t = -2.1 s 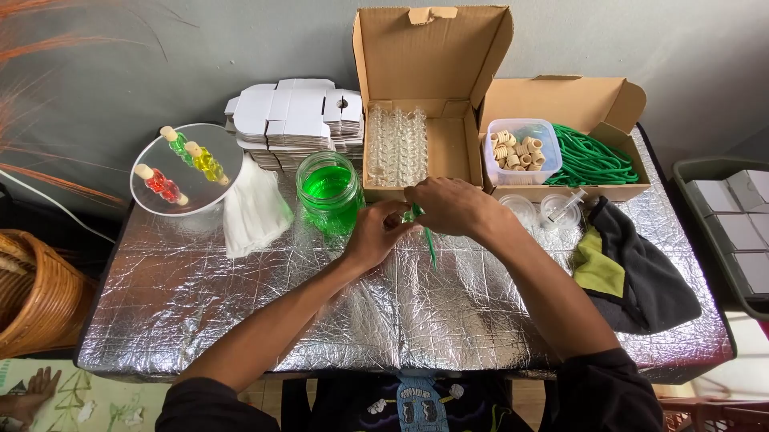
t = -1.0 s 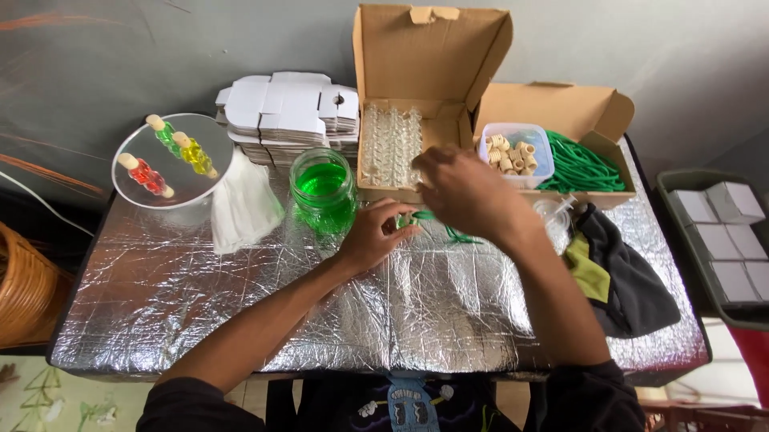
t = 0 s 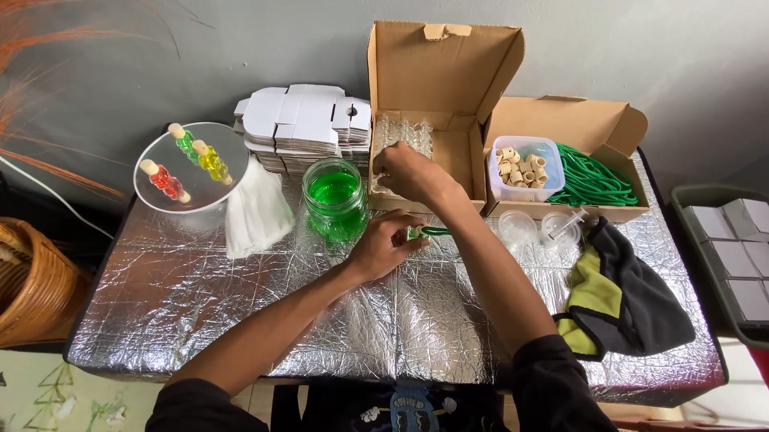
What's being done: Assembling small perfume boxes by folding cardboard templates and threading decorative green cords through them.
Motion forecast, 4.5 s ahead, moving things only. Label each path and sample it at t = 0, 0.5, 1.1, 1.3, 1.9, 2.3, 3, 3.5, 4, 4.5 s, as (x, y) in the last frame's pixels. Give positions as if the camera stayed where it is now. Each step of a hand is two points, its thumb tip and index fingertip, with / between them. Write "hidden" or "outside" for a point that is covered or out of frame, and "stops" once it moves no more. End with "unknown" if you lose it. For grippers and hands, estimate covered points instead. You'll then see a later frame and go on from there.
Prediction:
small glass perfume bottle with wooden cap and green cord: (417, 232) (418, 234) (407, 219) (406, 218) (400, 220) (412, 227) stops
left hand: (429, 242)/(429, 226) (422, 244)/(420, 226) (418, 227)/(412, 213) (417, 229)/(413, 212) (410, 225)/(402, 217) (417, 235)/(412, 219) stops
right hand: (382, 183)/(376, 180) (388, 182)/(390, 180) (419, 228)/(410, 213) (417, 223)/(409, 213) (408, 222)/(418, 215) (399, 175)/(393, 178) (403, 171)/(390, 171) (405, 166)/(391, 156) (396, 157)/(389, 145) (391, 165)/(388, 146)

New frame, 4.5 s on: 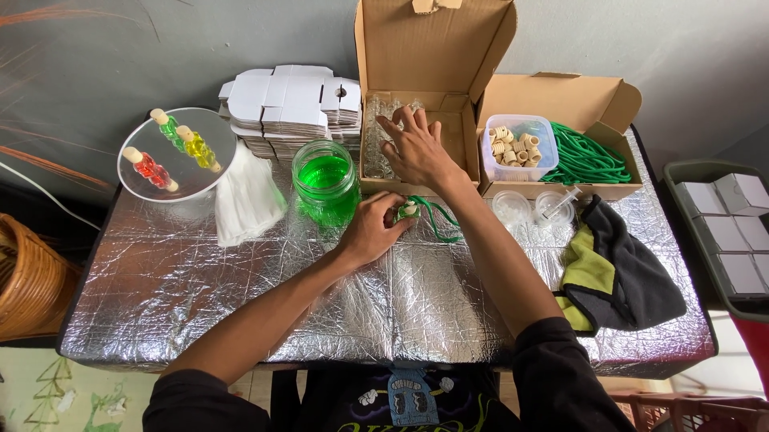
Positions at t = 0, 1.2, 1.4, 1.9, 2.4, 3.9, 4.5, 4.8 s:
small glass perfume bottle with wooden cap and green cord: (406, 210) (405, 207) (405, 206) (402, 206) (397, 210) (389, 209) (394, 212) (396, 212)
left hand: (417, 218)/(409, 204) (416, 212)/(410, 204) (413, 209)/(408, 199) (412, 213)/(405, 205) (412, 216)/(401, 208) (404, 210)/(390, 212) (419, 215)/(407, 200) (414, 216)/(402, 210)
right hand: (384, 146)/(380, 126) (388, 138)/(391, 126) (393, 178)/(400, 184) (404, 214)/(415, 202) (396, 212)/(403, 209) (383, 209)/(402, 205) (391, 213)/(418, 204) (391, 213)/(413, 205)

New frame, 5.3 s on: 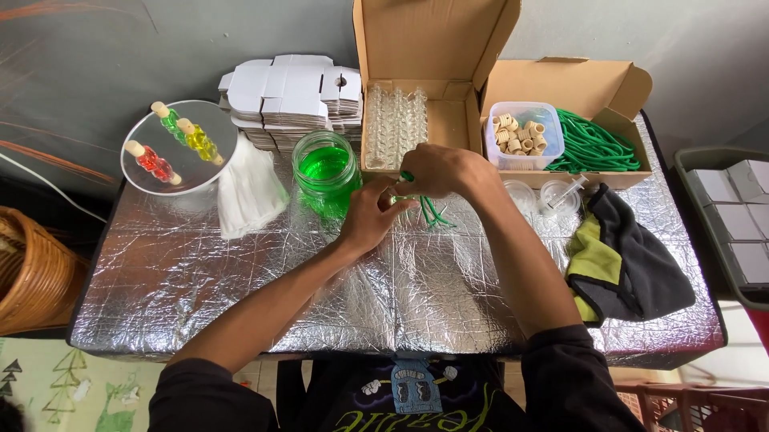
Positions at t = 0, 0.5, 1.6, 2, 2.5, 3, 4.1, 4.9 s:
left hand: (415, 202)/(400, 192) (410, 208)/(405, 198) (409, 201)/(404, 180) (407, 203)/(402, 178) (406, 203)/(399, 176) (363, 160)/(359, 157) (340, 96)/(324, 79) (340, 86)/(342, 67)
right hand: (391, 195)/(421, 194) (436, 164)/(452, 177) (614, 74)/(596, 102) (661, 65)/(616, 100) outside/(755, 146) (575, 92)/(551, 120) (416, 261)/(431, 263) (412, 254)/(433, 253)

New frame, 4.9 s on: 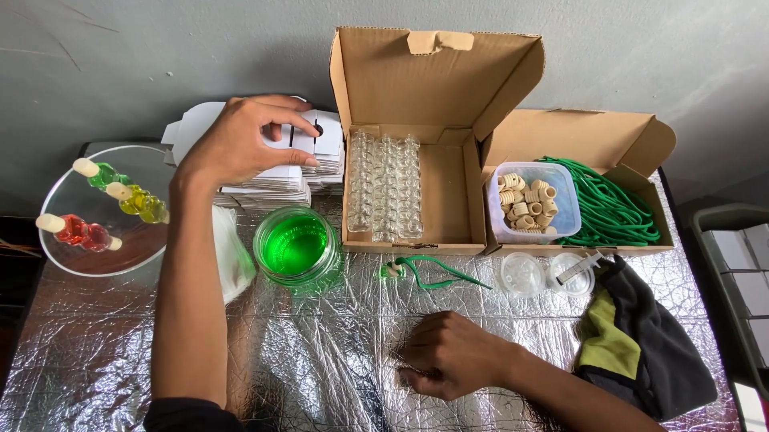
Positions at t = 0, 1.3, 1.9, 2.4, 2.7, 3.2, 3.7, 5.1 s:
white and brown cardboard box template: (255, 138) (224, 116) (259, 137) (259, 138) (258, 138) (250, 121) (83, 246) (404, 369)
left hand: (314, 162)/(316, 136) (243, 159)/(249, 124) (303, 160)/(311, 139) (326, 171)/(319, 117) (317, 165)/(317, 110) (302, 151)/(304, 103) outside (370, 341)/(371, 323)
right hand: (403, 374)/(429, 371) (403, 372)/(423, 367) (406, 373)/(426, 378) (406, 374)/(423, 378) (407, 374)/(422, 376) (404, 373)/(419, 373) (404, 355)/(412, 361) (417, 323)/(418, 320)

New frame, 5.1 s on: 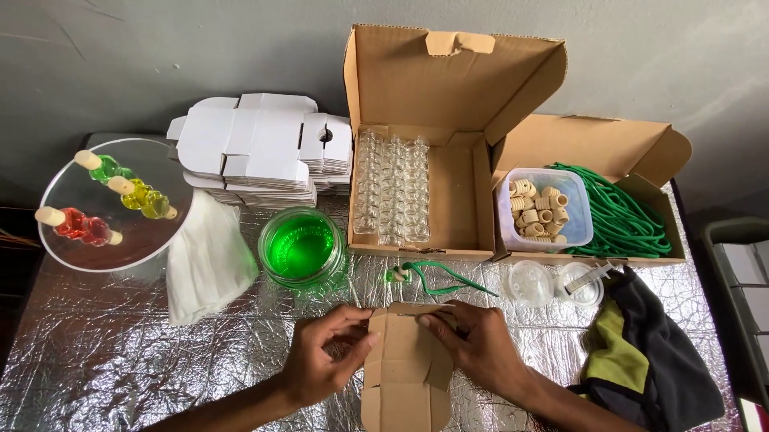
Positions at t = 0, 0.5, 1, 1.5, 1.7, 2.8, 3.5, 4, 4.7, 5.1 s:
white and brown cardboard box template: (406, 370) (413, 366) (406, 377) (413, 368) (418, 360) (389, 373) (403, 387) stops
left hand: (375, 342)/(376, 323) (380, 340)/(386, 328) (392, 348)/(386, 336) (374, 342)/(374, 314) (375, 339)/(371, 309) (380, 336)/(376, 282) (391, 347)/(395, 321) (392, 366)/(398, 329) (387, 358)/(396, 323) (390, 366)/(396, 326)
right hand: (423, 324)/(423, 321) (425, 330)/(435, 336) (422, 340)/(414, 337) (449, 331)/(453, 330) (455, 321)/(464, 317) (422, 337)/(415, 313) (426, 338)/(408, 328) (412, 360)/(401, 337) (408, 350)/(400, 323) (413, 347)/(402, 322)

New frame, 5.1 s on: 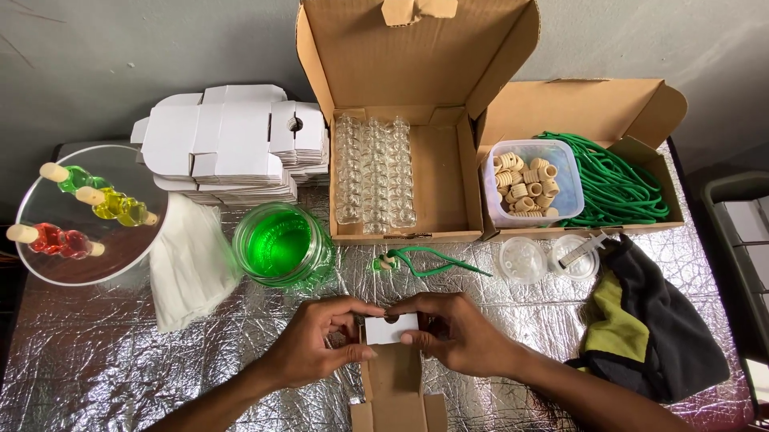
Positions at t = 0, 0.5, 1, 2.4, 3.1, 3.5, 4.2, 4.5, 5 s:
white and brown cardboard box template: (394, 379) (393, 383) (391, 385) (393, 397) (397, 400) (392, 413) (385, 408) (401, 406) (417, 388)
left hand: (377, 358)/(383, 317) (378, 352)/(377, 327) (374, 341)/(375, 332) outside/(393, 310) outside/(390, 357) outside/(398, 381) outside/(396, 368) outside/(397, 359) (350, 425)/(374, 335)
right hand: (398, 339)/(387, 313) (392, 355)/(379, 320) (403, 349)/(392, 331) (390, 371)/(388, 347) (393, 368)/(410, 358) (396, 372)/(405, 362) outside/(426, 407) (424, 405)/(431, 399) (426, 304)/(412, 358)

